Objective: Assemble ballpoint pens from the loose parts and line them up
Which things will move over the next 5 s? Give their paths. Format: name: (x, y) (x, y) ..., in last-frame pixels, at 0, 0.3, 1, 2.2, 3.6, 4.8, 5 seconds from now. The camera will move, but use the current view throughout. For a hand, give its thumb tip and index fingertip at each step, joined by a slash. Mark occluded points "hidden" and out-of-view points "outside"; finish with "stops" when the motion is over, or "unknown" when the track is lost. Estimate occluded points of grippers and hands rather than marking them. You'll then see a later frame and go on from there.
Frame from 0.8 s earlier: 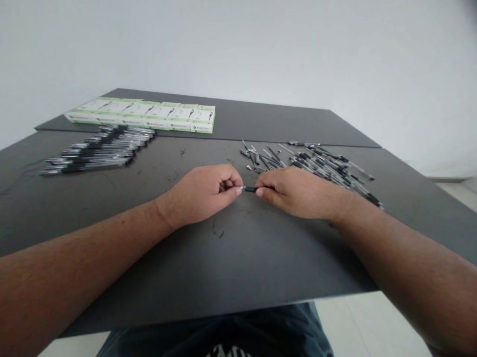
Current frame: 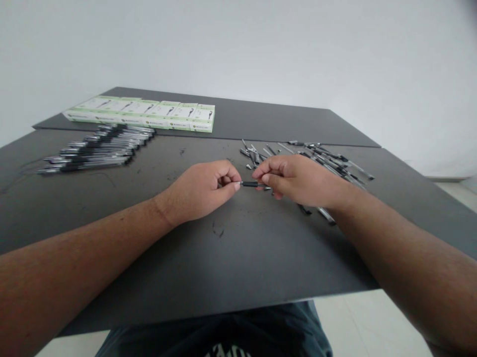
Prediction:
clear pen with black grip: (261, 184) (264, 185) (257, 184) (273, 147) (256, 181) (252, 189) (252, 190)
pen cap with black clip: hidden hidden hidden hidden (225, 180) (232, 190) (231, 190)
right hand: (263, 181)/(253, 180) (264, 176)/(253, 178) (261, 188)/(257, 191) (276, 155)/(274, 159) (261, 186)/(258, 185) (256, 193)/(253, 194) (256, 193)/(253, 194)

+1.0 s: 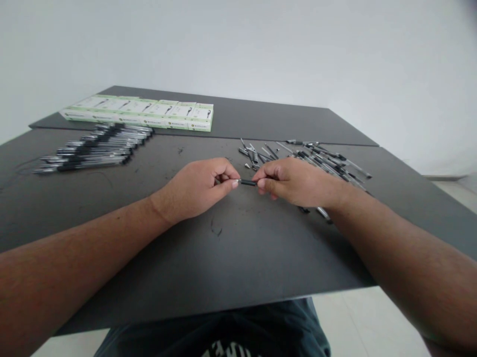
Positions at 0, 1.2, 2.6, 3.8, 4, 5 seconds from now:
clear pen with black grip: (256, 183) (271, 146) (255, 180) (251, 188) (250, 189) (251, 185)
pen cap with black clip: hidden hidden (224, 179) (230, 189) (230, 190) (229, 184)
right hand: (260, 187)/(256, 190) (274, 154)/(272, 158) (260, 185)/(257, 184) (255, 192)/(251, 193) (254, 192)/(251, 193) (256, 188)/(252, 189)

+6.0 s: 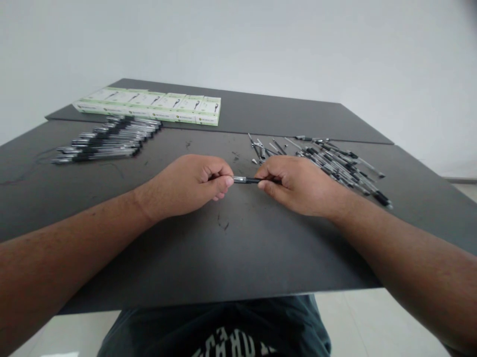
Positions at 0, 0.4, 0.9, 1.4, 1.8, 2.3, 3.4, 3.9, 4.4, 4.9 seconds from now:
clear pen with black grip: (257, 180) (257, 178) (256, 180) (251, 173) (246, 168) (244, 167) (166, 177) (80, 164) (94, 164) (94, 164)
pen cap with black clip: (236, 179) (234, 175) (232, 176) (223, 169) (220, 165) (216, 165) hidden hidden hidden (50, 169)
left hand: (228, 184)/(225, 191) (231, 179)/(233, 180) (230, 179)/(233, 176) (226, 176)/(233, 168) (226, 175)/(228, 169) (225, 172)/(222, 171) (154, 177)/(158, 177) (81, 166)/(71, 173) unknown
right hand: (263, 184)/(258, 185) (262, 181)/(257, 182) (260, 183)/(259, 185) (262, 177)/(260, 183) (264, 172)/(263, 176) (267, 167)/(260, 168) (265, 177)/(261, 174) (264, 177)/(260, 174) (272, 166)/(267, 165) (303, 142)/(299, 141)

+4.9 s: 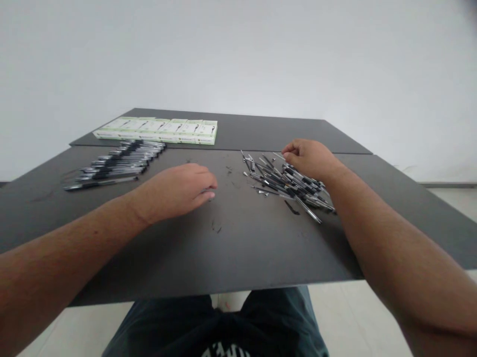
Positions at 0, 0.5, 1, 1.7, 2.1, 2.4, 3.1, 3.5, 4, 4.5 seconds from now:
clear pen barrel with black grip: hidden hidden hidden (298, 170) (295, 140) (292, 150) (279, 154) (278, 154) (275, 156) (279, 152)
thin ink refill: hidden hidden hidden hidden hidden (269, 191) (269, 191) (269, 191) (272, 191) (254, 177)
left hand: (213, 193)/(212, 193) (218, 193)/(218, 192) (222, 199)/(222, 199) (223, 201)/(221, 200) (222, 201)/(222, 201) (222, 201)/(222, 201) (224, 199)/(224, 198) (250, 185)/(251, 185) (253, 185)/(253, 188) (231, 177)/(230, 178)
right hand: (286, 156)/(284, 155) (302, 167)/(299, 167) (305, 169)/(304, 170) (301, 176)/(296, 172) (299, 151)/(293, 149) (289, 152)/(280, 148) (280, 160)/(275, 142) (279, 159)/(274, 140) (276, 160)/(270, 142) (281, 158)/(272, 146)

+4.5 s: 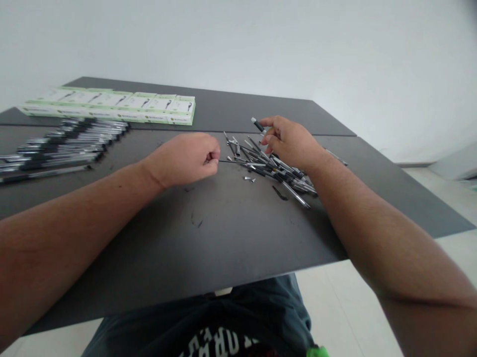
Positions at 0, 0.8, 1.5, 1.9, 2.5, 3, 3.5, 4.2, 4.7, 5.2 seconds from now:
clear pen barrel with black grip: (266, 133) (254, 158) (252, 161) (253, 163) (252, 164) (241, 173) (234, 178) (229, 181) (231, 171) (229, 181)
thin ink refill: (238, 163) (196, 164) (199, 166) (201, 168) (202, 168) (213, 175) (207, 182) hidden hidden hidden
left hand: (212, 163)/(210, 164) (163, 169)/(162, 170) (167, 171)/(167, 171) (168, 172)/(168, 173) (169, 173)/(168, 173) (192, 181)/(193, 179) (197, 188)/(197, 187) (202, 186)/(200, 188) (205, 174)/(203, 179) (199, 186)/(200, 190)
right hand: (268, 140)/(259, 127) (255, 159)/(247, 160) (251, 164)/(242, 164) (251, 165)/(242, 165) (251, 167)/(242, 165) (240, 176)/(231, 176) (235, 182)/(226, 182) (230, 183)/(221, 184) (232, 175)/(225, 171) (234, 186)/(230, 184)

